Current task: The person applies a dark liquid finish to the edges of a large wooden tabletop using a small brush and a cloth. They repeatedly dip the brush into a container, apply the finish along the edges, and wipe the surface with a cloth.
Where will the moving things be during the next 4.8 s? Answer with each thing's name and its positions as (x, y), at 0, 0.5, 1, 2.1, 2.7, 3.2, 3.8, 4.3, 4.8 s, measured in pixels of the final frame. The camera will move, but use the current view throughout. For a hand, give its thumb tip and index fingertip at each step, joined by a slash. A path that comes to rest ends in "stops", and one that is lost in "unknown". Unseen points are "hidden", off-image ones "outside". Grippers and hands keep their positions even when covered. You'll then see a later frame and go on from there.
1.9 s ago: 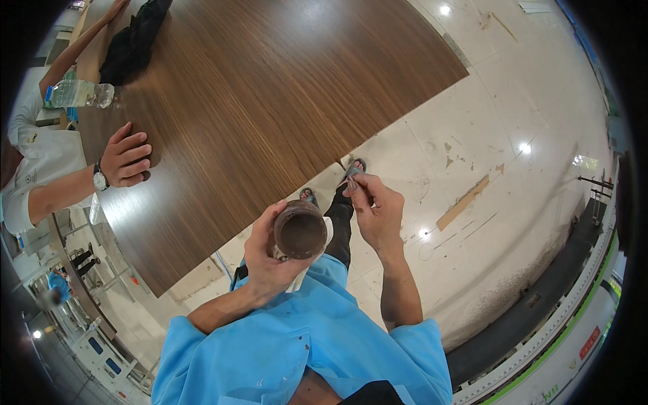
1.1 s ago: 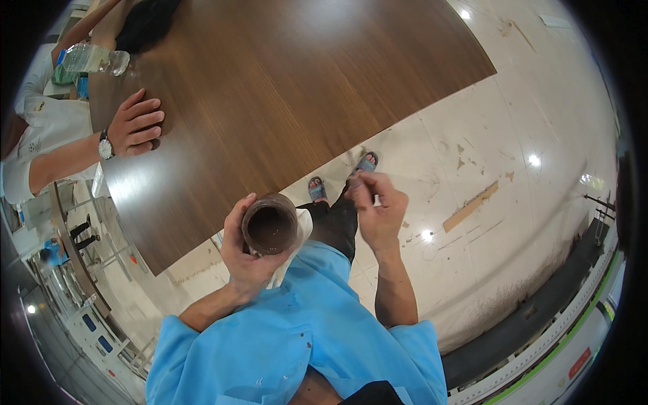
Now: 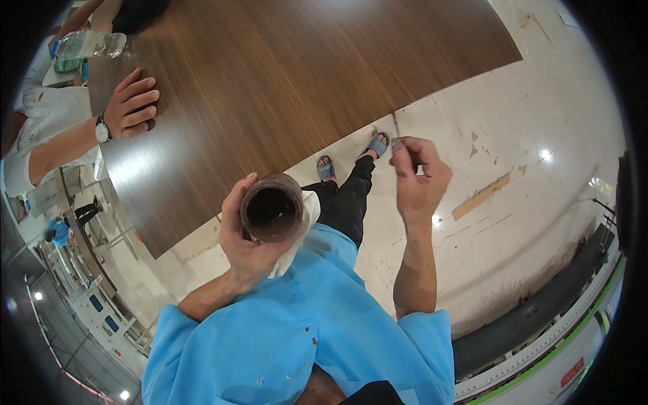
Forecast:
round jar of dark stain: (271, 209) (260, 209) (273, 202) (296, 186) (283, 198) (253, 205) (280, 189) (331, 163) (362, 143)
small thin brush: (396, 127) (387, 133) (436, 110) (402, 126) (379, 140) (304, 178) (448, 103) (466, 91) (478, 90)
stained white cloth: (302, 225) (292, 225) (306, 222) (329, 208) (316, 217) (293, 220) (321, 210) (369, 190) (398, 172)
left hand: (298, 233)/(247, 177) (287, 232)/(235, 180) (300, 224)/(248, 168) (323, 214)/(273, 147) (311, 223)/(257, 163) (286, 226)/(225, 176) (312, 212)/(247, 155) (361, 193)/(302, 119) (397, 173)/(328, 101)
right hand: (393, 147)/(394, 146) (388, 148)/(391, 145) (433, 126)/(435, 129) (411, 137)/(417, 140) (380, 153)/(384, 151) (317, 188)/(321, 186) (449, 114)/(447, 118) (468, 104)/(468, 108) (480, 102)/(482, 103)

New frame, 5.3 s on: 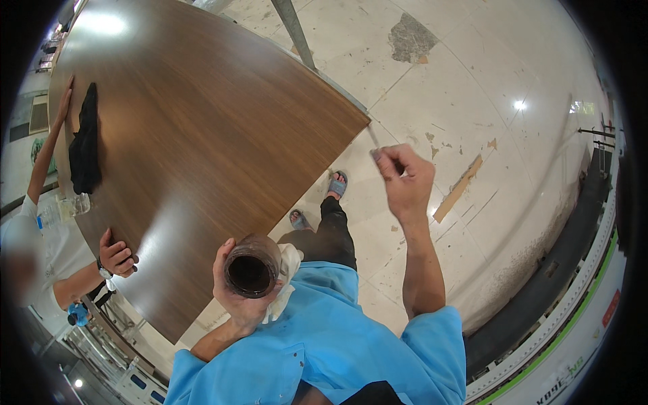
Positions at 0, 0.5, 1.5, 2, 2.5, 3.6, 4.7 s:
round jar of dark stain: (252, 267) (259, 260) (259, 265) (259, 266) (256, 264) (229, 285) (179, 304)
small thin brush: (374, 140) (369, 146) (362, 151) (365, 151) (327, 189) (280, 237) hidden
stained white cloth: (286, 275) (294, 270) (290, 276) (290, 276) (290, 272) (263, 291) (192, 265)
left hand: (279, 283)/(225, 237) (289, 275)/(231, 231) (289, 280)/(231, 237) (289, 281)/(231, 239) (289, 280)/(226, 236) (257, 298)/(202, 264) (196, 314)/(161, 290)
right hand: (373, 155)/(379, 157) (368, 163)/(377, 166) (354, 175)/(361, 180) (363, 166)/(370, 169) (334, 197)/(345, 196) (292, 241)/(301, 239) (211, 278)/(195, 269)

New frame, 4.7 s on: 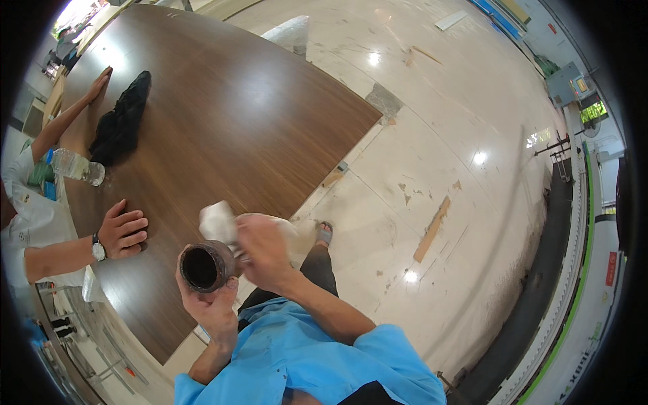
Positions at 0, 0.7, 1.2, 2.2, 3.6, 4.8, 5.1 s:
round jar of dark stain: (208, 266) (255, 247) (260, 295) (256, 266) (287, 245) (299, 237) (295, 242)
small thin brush: hidden hidden hidden hidden (345, 175) (372, 141) (367, 146)
stained white cloth: (231, 227) (388, 97) (279, 216) (303, 290) (322, 266) (334, 259) (333, 262)
left hand: (229, 277)/(187, 250) (282, 247)/(232, 237) (284, 286)/(245, 297) (284, 268)/(233, 261) (312, 250)/(260, 232) (324, 242)/(271, 225) (322, 246)/(267, 230)
right hand: (244, 250)/(240, 223) (397, 115)/(394, 97) (283, 256)/(271, 246) (325, 210)/(313, 206) (351, 181)/(355, 176) (373, 152)/(377, 153) (368, 158)/(371, 159)

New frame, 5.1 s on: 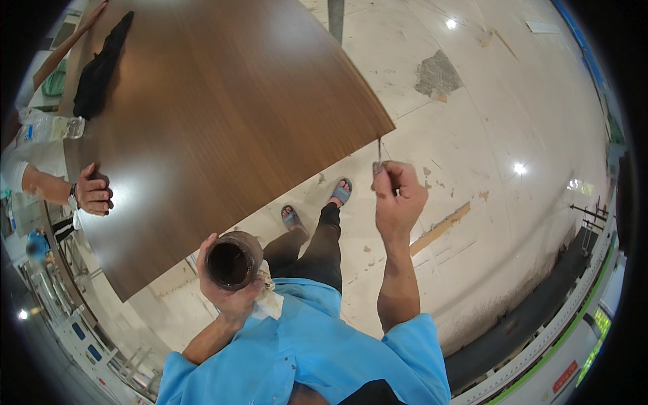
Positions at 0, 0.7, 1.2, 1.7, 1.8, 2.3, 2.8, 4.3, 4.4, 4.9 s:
round jar of dark stain: (233, 260) (208, 278) (202, 281) (194, 283) (190, 285) (174, 290) (174, 291) (266, 218) (270, 218) (278, 206)
small thin brush: (380, 151) (308, 198) (306, 199) (262, 223) (279, 214) (237, 240) (252, 233) (385, 114) (384, 117) (371, 151)
stained white cloth: (266, 298) (241, 311) (233, 313) (225, 314) (221, 315) (205, 316) (203, 317) (306, 269) (310, 269) (319, 255)
left hand: (261, 276)/(207, 236) (234, 291)/(184, 259) (227, 293)/(178, 263) (218, 294)/(172, 267) (213, 294)/(167, 269) (193, 297)/(156, 277) (194, 299)/(156, 278) (305, 243)/(228, 186) (310, 244)/(232, 184) (321, 235)/(239, 170)
right hand: (374, 170)/(378, 171) (306, 212)/(312, 214) (304, 215)/(310, 219) (270, 234)/(274, 237) (272, 233)/(275, 235) (239, 251)/(246, 254) (248, 242)/(255, 246) (386, 133)/(380, 138) (382, 131)/(376, 136) (370, 165)/(369, 170)

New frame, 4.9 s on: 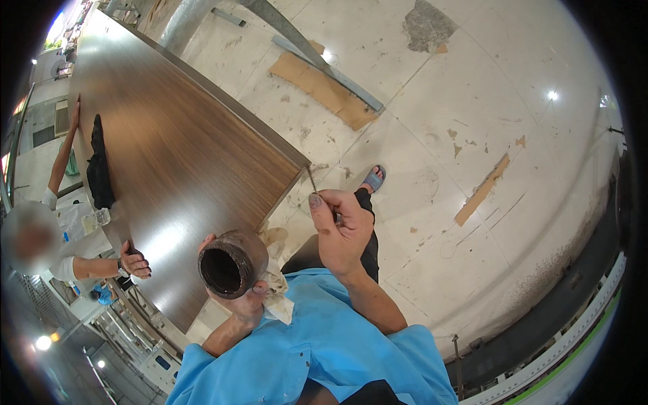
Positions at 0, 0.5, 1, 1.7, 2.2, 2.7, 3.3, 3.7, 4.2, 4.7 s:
round jar of dark stain: (232, 264) (238, 262) (241, 260) (241, 260) (240, 261) (243, 259) (271, 250) (321, 145) (283, 23) outside
small thin brush: (312, 180) (315, 183) (315, 179) (314, 180) (315, 179) (314, 176) (340, 168) (385, 13) outside outside
stained white cloth: (276, 296) (281, 295) (283, 294) (283, 294) (284, 294) (285, 292) (309, 290) (338, 231) (374, 75) outside
left hand: (262, 285)/(204, 239) (268, 283)/(210, 236) (271, 283)/(211, 234) (271, 282)/(210, 233) (269, 282)/(210, 235) (274, 281)/(213, 232) (308, 274)/(240, 219) (364, 177)/(285, 124) (331, 12)/(243, 31) outside/(230, 26)
right hand: (314, 196)/(316, 201) (314, 197)/(321, 202) (307, 198)/(313, 204) (307, 197)/(313, 202) (308, 196)/(314, 204) (311, 195)/(319, 203) (343, 180)/(344, 183) (403, 40)/(400, 45) outside outside

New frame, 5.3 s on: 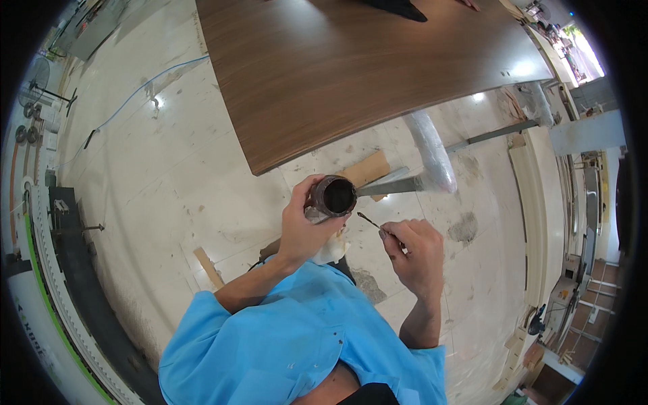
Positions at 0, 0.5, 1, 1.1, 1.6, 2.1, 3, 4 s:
round jar of dark stain: (331, 198) (274, 193) (273, 194) (270, 195) (265, 197) (259, 199) (247, 200) (230, 203)
small thin brush: (371, 222) (342, 156) (350, 149) (345, 151) (325, 161) (317, 166) (309, 175) (264, 193)
stained white cloth: (330, 246) (289, 235) (288, 232) (287, 233) (281, 236) (277, 237) (268, 234) (256, 239)
left hand: (344, 217)/(320, 176) (295, 207)/(262, 177) (291, 206)/(257, 178) (289, 206)/(256, 179) (283, 210)/(250, 183) (278, 211)/(246, 185) (265, 209)/(229, 188) (249, 210)/(214, 193)
right hand: (386, 232)/(388, 231) (348, 168)/(349, 165) (350, 163)/(352, 159) (345, 165)/(346, 162) (329, 171)/(331, 168) (323, 173)/(326, 174) (306, 184)/(311, 184) (273, 200)/(278, 200)

